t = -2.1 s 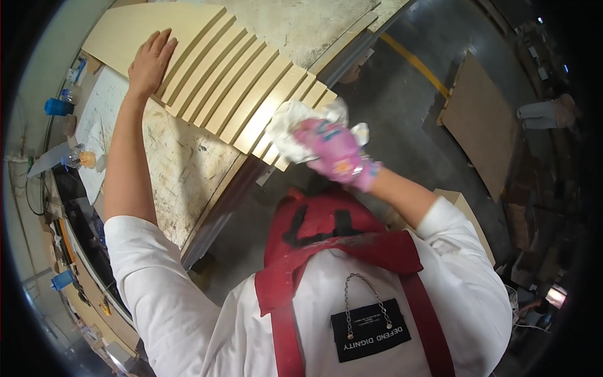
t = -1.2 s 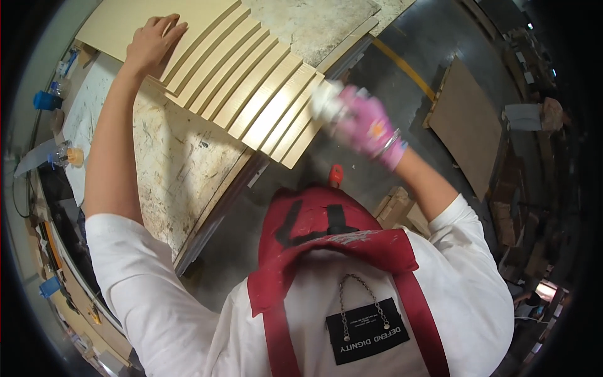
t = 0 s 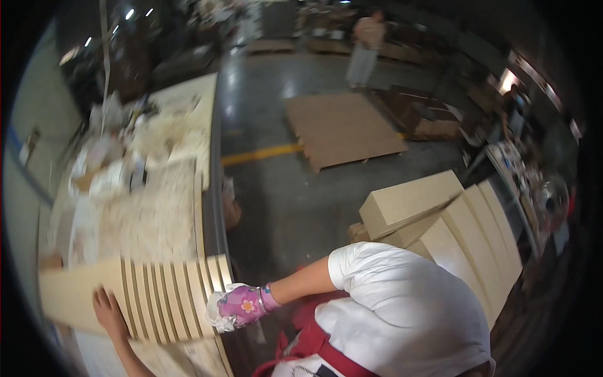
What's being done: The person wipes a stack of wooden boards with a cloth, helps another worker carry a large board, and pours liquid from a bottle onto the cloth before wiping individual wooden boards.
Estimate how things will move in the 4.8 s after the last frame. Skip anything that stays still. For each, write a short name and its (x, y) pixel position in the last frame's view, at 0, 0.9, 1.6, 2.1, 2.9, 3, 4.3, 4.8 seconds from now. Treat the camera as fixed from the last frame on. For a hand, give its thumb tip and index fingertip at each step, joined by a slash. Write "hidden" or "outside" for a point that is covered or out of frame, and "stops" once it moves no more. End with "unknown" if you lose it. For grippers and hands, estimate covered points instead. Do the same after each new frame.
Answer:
white cloth: (219, 309) (180, 308) (225, 251) (246, 261) (259, 258) (258, 256) (147, 254) (124, 273)
left hand: (108, 296)/(99, 287) (110, 289)/(100, 283) (109, 288)/(99, 283) (110, 287)/(101, 281) (98, 279)/(91, 271) (97, 280)/(90, 272) (105, 284)/(94, 275) (103, 287)/(94, 276)
right hand: (235, 323)/(228, 315) (194, 324)/(188, 316) (225, 257)/(215, 246) (240, 257)/(237, 253) (255, 250)/(247, 242) (253, 249)/(246, 241) (168, 272)/(153, 261) (142, 283)/(136, 277)

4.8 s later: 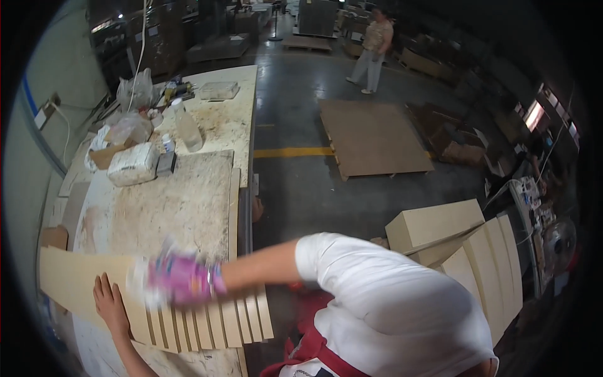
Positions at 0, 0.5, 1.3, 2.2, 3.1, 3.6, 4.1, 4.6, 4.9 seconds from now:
white cloth: (141, 281) (183, 246) (228, 268) (238, 316) (250, 323) (273, 259) (246, 224) (247, 212) (241, 205)
left hand: (112, 286)/(102, 273) (111, 281)/(100, 268) (110, 281)/(98, 269) (111, 287)/(101, 275) (110, 285)/(101, 273) (107, 280)/(99, 269) (109, 293)/(98, 285) (91, 315)/(82, 307) unknown
right hand: (162, 293)/(155, 287) (209, 268)/(185, 254) (245, 288)/(232, 272) (258, 320)/(240, 316) (258, 314)/(242, 307) (270, 256)/(261, 247) (240, 210)/(236, 210) (240, 198)/(238, 200) (239, 194)/(239, 197)

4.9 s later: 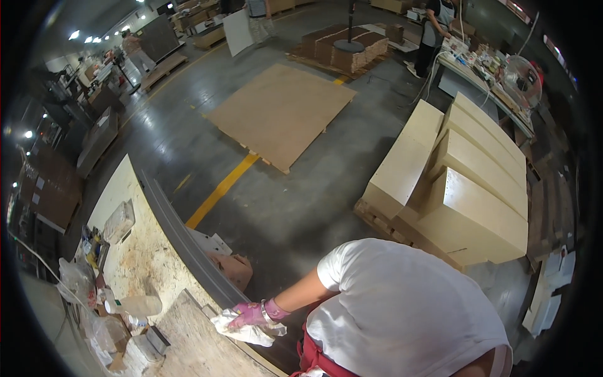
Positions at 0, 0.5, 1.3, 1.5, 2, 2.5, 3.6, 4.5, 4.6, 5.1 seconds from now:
white cloth: (240, 330) (249, 325) (244, 336) (249, 345) (285, 345) (302, 342) (288, 298) (209, 369) stops
right hand: (230, 328)/(230, 322) (230, 322)/(230, 314) (226, 333)/(226, 324) (233, 341)/(231, 333) (273, 336)/(266, 336) (287, 336)/(283, 338) (272, 285)/(271, 293) (237, 349)/(228, 343) (241, 340)/(234, 336) (294, 304)/(296, 304)

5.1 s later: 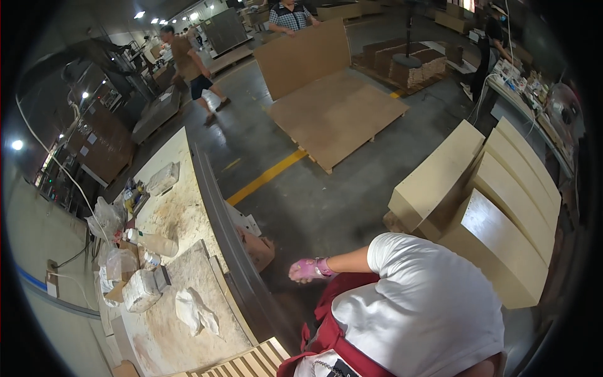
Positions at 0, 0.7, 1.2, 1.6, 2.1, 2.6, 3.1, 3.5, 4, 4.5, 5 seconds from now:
large thin white and brown board: (303, 57) (303, 57) (303, 57) (303, 57) (303, 57) (303, 57) (303, 57) (303, 57) (303, 57) (303, 57) (293, 29)
left hand: outside (164, 344)/(160, 340) (158, 334)/(154, 330) (161, 341)/(158, 337) (166, 364)/(162, 361) outside (139, 315)/(132, 316) (213, 163)/(212, 156) (257, 117)/(256, 118) (259, 88)/(251, 82) (275, 71)/(271, 61)
right hand: (291, 278)/(293, 280) (404, 297)/(405, 299) (371, 276)/(375, 276) (386, 282)/(386, 283) (367, 271)/(368, 269) (368, 268)/(368, 266) (354, 241)/(353, 241) (372, 181)/(370, 180) (365, 199)/(366, 201) (369, 173)/(368, 175) (317, 176)/(319, 181)

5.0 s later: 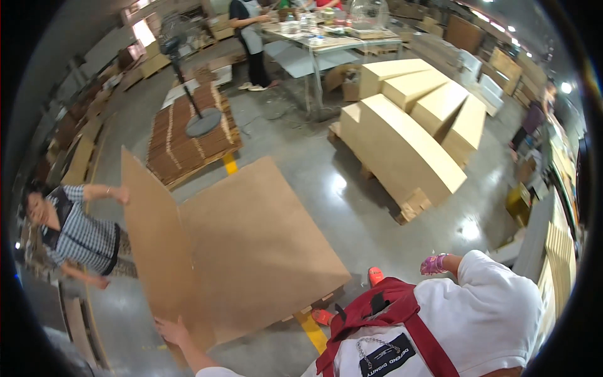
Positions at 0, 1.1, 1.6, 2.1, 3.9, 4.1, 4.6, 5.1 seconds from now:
large thin white and brown board: (158, 250) (215, 289) (259, 290) (267, 354) (363, 310) (365, 309) (363, 313) (368, 306)
left hand: (179, 319)/(154, 319) (221, 355)/(217, 347) outside outside (289, 352)/(307, 346) (283, 340)/(299, 336) (259, 357)/(267, 350) (224, 285)/(216, 282)
right hand: (423, 273)/(423, 272) (301, 303)/(302, 304) (303, 325)/(298, 327) (308, 322)/(311, 325) (393, 352)/(388, 350) (387, 350)/(382, 347) (358, 374)/(356, 372) (372, 374)/(370, 374)

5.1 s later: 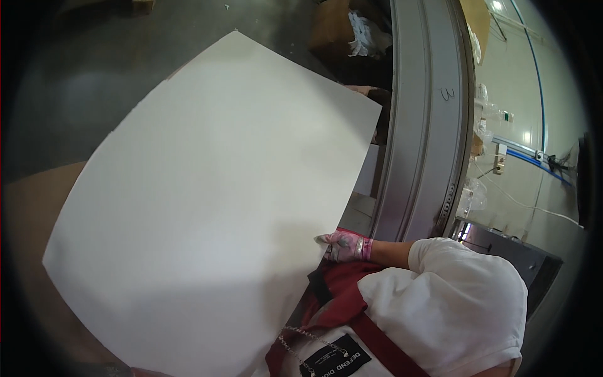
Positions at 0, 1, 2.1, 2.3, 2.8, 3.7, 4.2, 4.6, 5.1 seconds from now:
white cloth: (474, 45) (474, 45) (474, 45) (474, 45) (474, 45) (474, 45) (474, 45) (460, 42) (461, 55)
large thin white and brown board: (212, 207) (239, 109) (301, 58) (338, 43) (354, 13) (354, 13) hidden hidden hidden
right hand: (325, 240)/(323, 242) (342, 202)/(341, 197) (340, 149)/(324, 147) (350, 146)/(336, 145) (321, 133)/(313, 132) outside (455, 45)/(453, 48) (449, 46)/(452, 53) (456, 67)/(456, 72)

